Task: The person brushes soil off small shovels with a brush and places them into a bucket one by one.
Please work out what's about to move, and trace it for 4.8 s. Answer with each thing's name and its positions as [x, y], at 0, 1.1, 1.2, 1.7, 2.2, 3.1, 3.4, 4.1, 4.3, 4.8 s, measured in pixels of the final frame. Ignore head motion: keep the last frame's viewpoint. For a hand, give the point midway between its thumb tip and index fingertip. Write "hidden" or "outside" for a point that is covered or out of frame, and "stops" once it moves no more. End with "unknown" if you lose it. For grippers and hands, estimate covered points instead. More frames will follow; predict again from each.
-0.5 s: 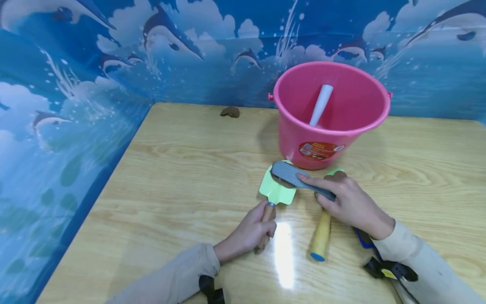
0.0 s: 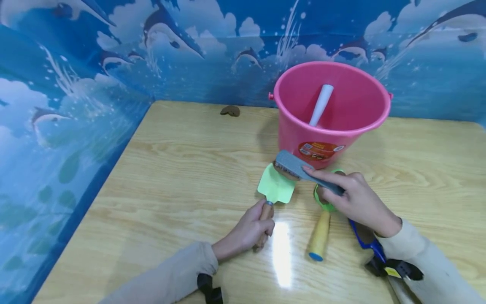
grey-blue scrub brush: [309, 172] [313, 166] [313, 164] [293, 196] [297, 189] [302, 179] [306, 173] [308, 173] [299, 193] [313, 169]
brown soil clump: [284, 171] [288, 166] [285, 170] [287, 177] [264, 182] [267, 172] stops
right hand: [314, 181] [314, 174] [314, 175] [293, 203] [302, 193] [306, 185] [307, 185] [309, 181] [302, 197] [314, 180]

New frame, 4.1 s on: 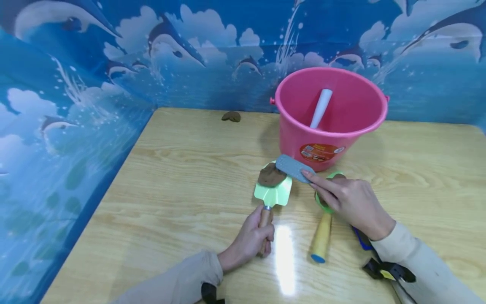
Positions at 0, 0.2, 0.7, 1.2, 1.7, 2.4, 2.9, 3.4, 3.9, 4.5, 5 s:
grey-blue scrub brush: [308, 176] [299, 195] [313, 171] [304, 179] [291, 201] [291, 204] [296, 192] [295, 190] [303, 182] [295, 195] [296, 200]
brown soil clump: [271, 176] [271, 173] [271, 173] [277, 155] stops
right hand: [309, 183] [303, 198] [313, 182] [307, 188] [295, 206] [296, 207] [299, 197] [295, 198] [301, 193] [299, 199] [300, 203]

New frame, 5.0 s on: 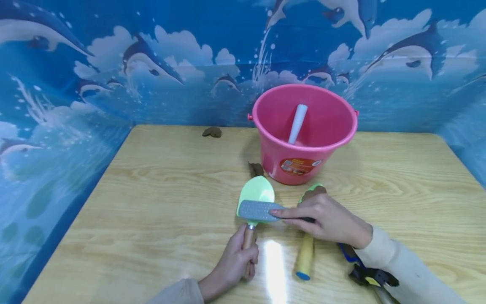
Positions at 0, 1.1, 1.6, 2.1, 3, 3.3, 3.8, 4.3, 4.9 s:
grey-blue scrub brush: [276, 213] [273, 212] [276, 208] [286, 189] [282, 194] [271, 216] [284, 188] [279, 197] [270, 212]
light green shovel with wooden handle: [252, 222] [251, 222] [252, 223] [251, 222] [240, 222] [251, 230] [247, 229] [249, 230] [252, 231]
left hand: [257, 250] [256, 249] [258, 249] [261, 238] [255, 231] [261, 238] [257, 240] [259, 242] [261, 242]
right hand: [280, 216] [277, 213] [279, 212] [287, 196] [285, 203] [274, 218] [286, 196] [281, 204] [275, 214]

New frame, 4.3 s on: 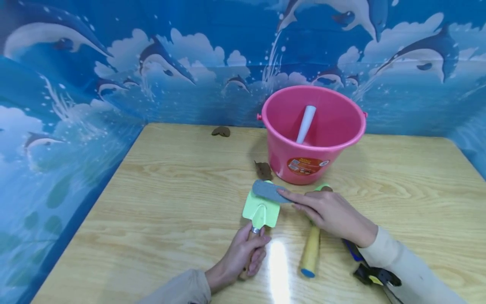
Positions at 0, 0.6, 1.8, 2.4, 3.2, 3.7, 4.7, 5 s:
grey-blue scrub brush: [286, 196] [277, 210] [285, 194] [283, 197] [273, 214] [287, 188] [276, 217] [288, 193]
right hand: [288, 202] [282, 211] [289, 202] [287, 207] [278, 214] [287, 199] [282, 209] [291, 202]

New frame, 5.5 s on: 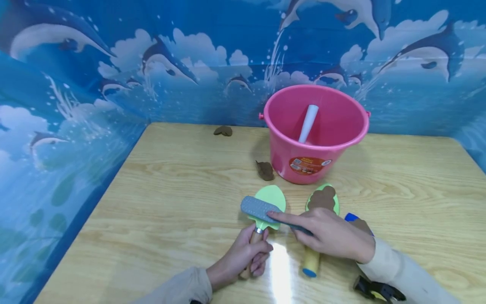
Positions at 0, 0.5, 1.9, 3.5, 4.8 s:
grey-blue scrub brush: [276, 216] [287, 193] [329, 208] [386, 218] [293, 212]
light green shovel with wooden handle: [260, 228] [260, 228] [242, 163] [318, 132] [318, 132]
green shovel with yellow handle: [313, 250] [313, 250] [313, 250] [334, 234] [278, 222]
left hand: [269, 246] [268, 246] [249, 174] [322, 220] [286, 238]
right hand: [282, 221] [292, 202] [338, 214] [394, 221] [298, 216]

